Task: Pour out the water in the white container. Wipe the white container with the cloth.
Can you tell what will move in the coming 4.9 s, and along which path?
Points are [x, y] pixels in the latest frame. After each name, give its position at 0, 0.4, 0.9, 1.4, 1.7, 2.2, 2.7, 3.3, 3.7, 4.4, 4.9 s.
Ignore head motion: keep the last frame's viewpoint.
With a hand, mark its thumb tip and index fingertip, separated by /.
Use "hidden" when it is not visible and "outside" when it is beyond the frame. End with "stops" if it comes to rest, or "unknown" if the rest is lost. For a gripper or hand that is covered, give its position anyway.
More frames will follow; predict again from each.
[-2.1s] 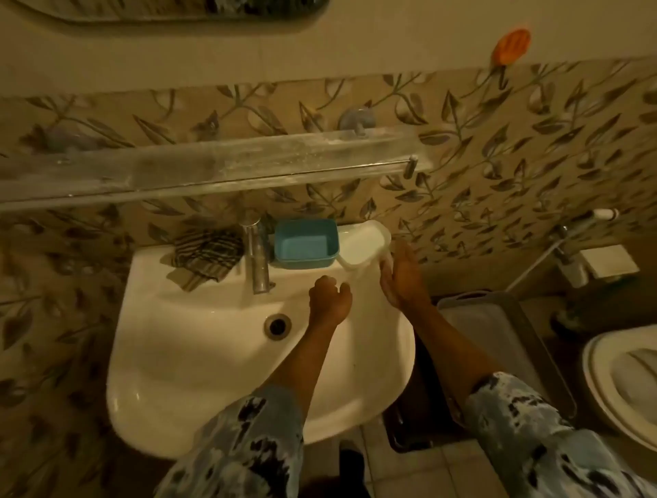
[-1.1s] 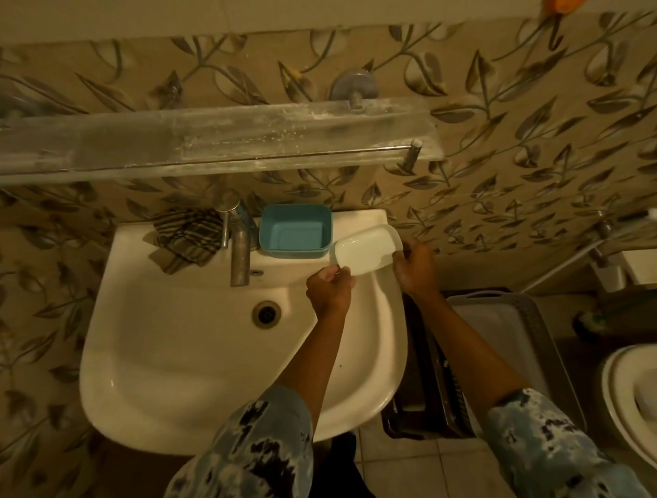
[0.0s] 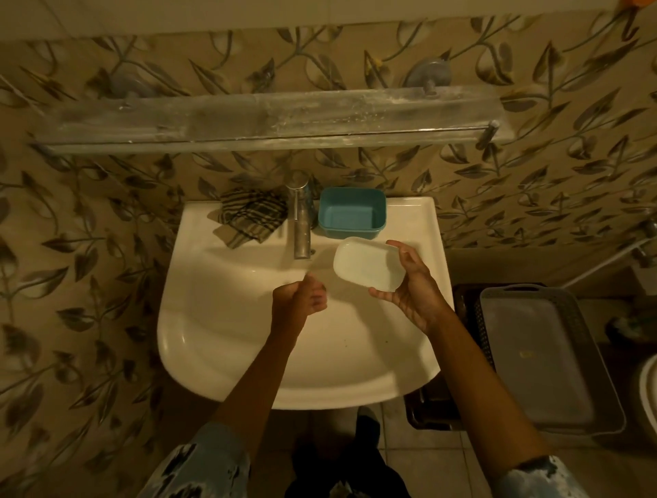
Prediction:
white plastic container: [369, 264] [362, 259] [375, 256] [376, 262] [374, 275] [370, 275] [366, 267] [369, 262] [372, 272] [370, 289] [360, 288]
striped checked cloth: [251, 216] [251, 216] [251, 216] [251, 216] [251, 216] [251, 216] [251, 216] [251, 216] [251, 216] [265, 216] [245, 271]
left hand: [312, 275]/[321, 287] [249, 281]/[272, 294] [240, 284]/[267, 293] [238, 291]/[266, 301] [236, 294]/[265, 304] [241, 294]/[268, 304] [254, 277]/[269, 281] [253, 273]/[267, 272] [251, 256]/[258, 250] [263, 224]/[253, 205] [225, 250]/[234, 246]
right hand: [397, 249]/[384, 246] [387, 243]/[380, 236] [405, 239]/[393, 228] [399, 248]/[387, 231] [395, 262]/[380, 247] [387, 272]/[376, 254] [383, 268]/[371, 251] [376, 273]/[369, 256] [381, 280]/[371, 262] [398, 295]/[362, 279] [382, 299]/[351, 267]

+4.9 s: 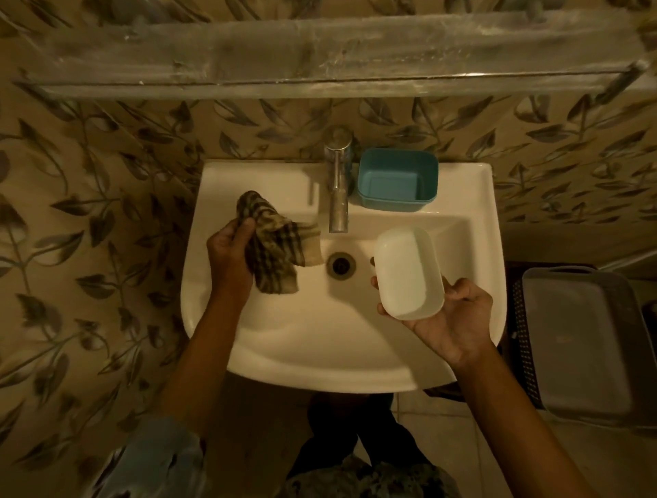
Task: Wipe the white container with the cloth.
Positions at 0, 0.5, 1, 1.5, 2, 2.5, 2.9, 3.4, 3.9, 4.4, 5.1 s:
white plastic container: [409, 272] [398, 276] [415, 283] [412, 291] [421, 270] [417, 251] [423, 248] [422, 277] [409, 305] [421, 301] [428, 270]
striped checked cloth: [275, 244] [362, 251] [418, 315] [381, 269] [423, 336] [417, 315] [421, 305] [421, 329] [379, 311] [392, 302] [427, 344]
left hand: [252, 221]/[262, 215] [359, 237]/[349, 217] [403, 331]/[432, 310] [376, 284]/[386, 261] [418, 319]/[434, 308] [412, 274]/[435, 285] [429, 255]/[436, 262] [400, 339]/[422, 312] [352, 329]/[379, 304] [378, 330]/[397, 289] [433, 303]/[444, 315]
right hand: [442, 290]/[396, 245] [422, 282]/[382, 249] [434, 260]/[389, 279] [424, 258]/[397, 251] [438, 248]/[418, 231] [419, 283]/[408, 272] [427, 279]/[412, 256] [431, 249]/[408, 233] [414, 273]/[388, 275] [428, 269]/[404, 267] [434, 285]/[434, 266]

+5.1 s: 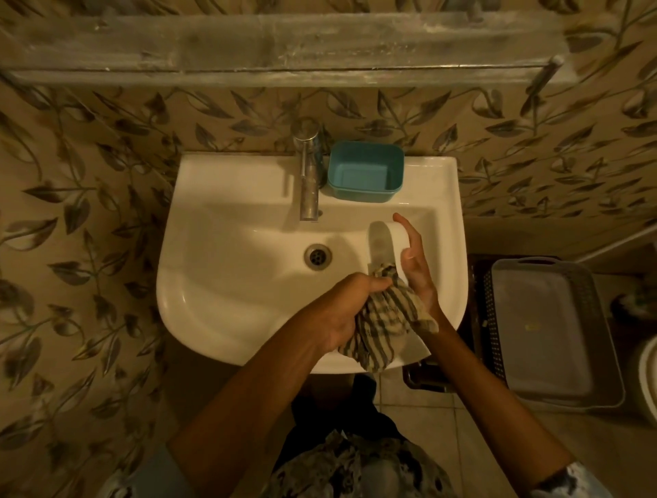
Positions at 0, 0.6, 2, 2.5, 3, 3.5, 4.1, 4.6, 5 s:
white plastic container: [389, 253] [383, 260] [380, 249] [374, 281] [374, 310] [375, 280] [379, 274] [384, 278] [376, 268]
striped checked cloth: [385, 320] [371, 284] [372, 322] [362, 267] [358, 279] [371, 311] [383, 295] [369, 267] [367, 330]
left hand: [391, 282]/[403, 294] [357, 303]/[376, 274] [382, 297]/[402, 290] [359, 272]/[357, 247] [342, 316]/[367, 290] [355, 320]/[360, 294] [381, 298]/[394, 280] [360, 280]/[360, 260] [380, 285]/[383, 293]
right hand: [394, 267]/[395, 250] [435, 223]/[372, 226] [401, 236]/[393, 209] [377, 252]/[359, 232] [378, 275]/[360, 256] [392, 261]/[384, 238] [392, 261]/[378, 239] [392, 254]/[384, 227] [388, 253]/[383, 223]

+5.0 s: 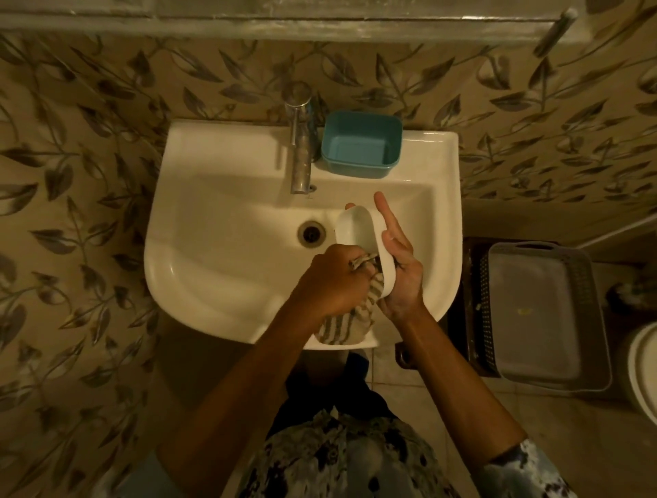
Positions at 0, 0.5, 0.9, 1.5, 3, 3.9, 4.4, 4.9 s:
white plastic container: [366, 244] [380, 243] [358, 220] [375, 230] [347, 274] [362, 268] [350, 276] [346, 296]
striped checked cloth: [354, 306] [299, 229] [353, 263] [361, 265] [301, 271] [321, 261] [305, 274] [319, 263]
left hand: [370, 261]/[373, 270] [282, 195]/[303, 197] [350, 263]/[337, 222] [360, 269]/[348, 226] [305, 252]/[301, 232] [324, 245]/[327, 228] [314, 256]/[314, 243] [320, 247]/[316, 231]
right hand: [380, 229]/[376, 198] [384, 222]/[366, 217] [364, 219]/[353, 228] [382, 211]/[371, 215] [350, 250]/[350, 245] [365, 238]/[367, 235] [350, 223]/[342, 220] [339, 251]/[331, 233]

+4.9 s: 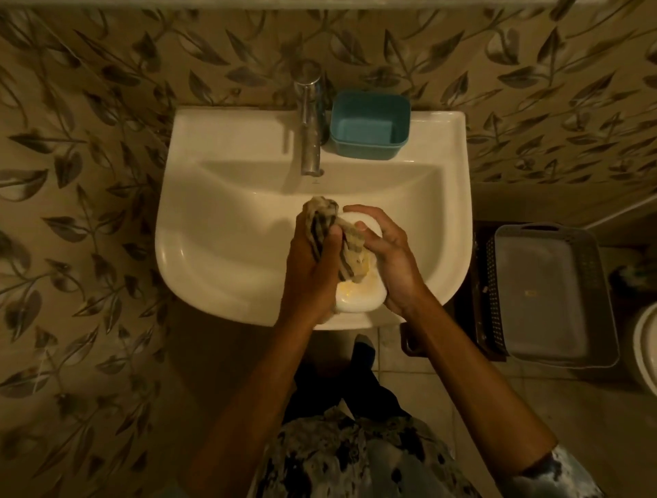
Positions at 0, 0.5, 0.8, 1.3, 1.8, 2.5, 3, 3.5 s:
white plastic container: [362, 271] [391, 242] [377, 260] [367, 282] [367, 274] [380, 270] [397, 253] [360, 223]
striped checked cloth: [335, 238] [363, 276] [352, 213] [335, 241] [326, 245] [336, 251] [345, 273] [327, 262]
left hand: [336, 221]/[331, 207] [369, 258]/[371, 240] [363, 204]/[366, 195] [346, 224]/[346, 211] [334, 222]/[341, 219] [349, 230]/[353, 227] [357, 245]/[361, 235] [325, 235]/[319, 229]
right hand: [355, 226]/[345, 209] [406, 211]/[400, 196] [383, 212]/[373, 198] [361, 236]/[348, 218] [361, 246]/[355, 241] [373, 238]/[367, 238] [387, 221]/[388, 218] [382, 209]/[368, 192]

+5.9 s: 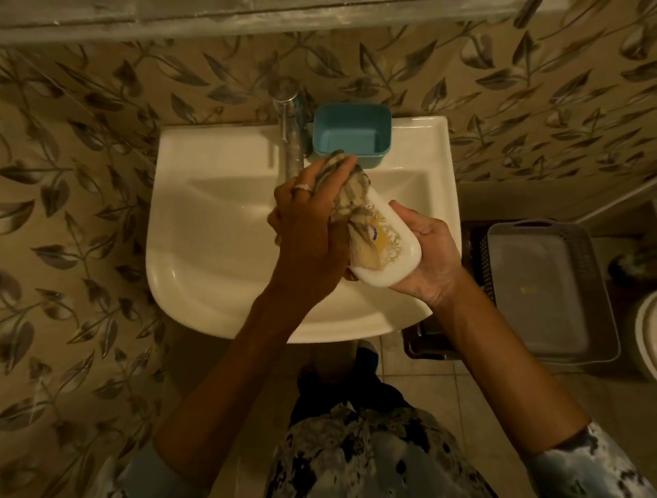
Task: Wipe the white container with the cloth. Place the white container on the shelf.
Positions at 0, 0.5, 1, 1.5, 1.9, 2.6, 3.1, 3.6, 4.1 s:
white plastic container: [382, 238] [392, 216] [403, 194] [395, 191] [367, 180] [172, 45] outside outside outside
striped checked cloth: [349, 211] [386, 287] [231, 225] [254, 142] [238, 138] stops
left hand: [344, 214]/[350, 157] [405, 319]/[437, 294] [224, 204]/[224, 196] [234, 118]/[246, 125] [234, 158]/[242, 151] [120, 38]/[114, 6] outside [148, 2]/outside [151, 8]/outside

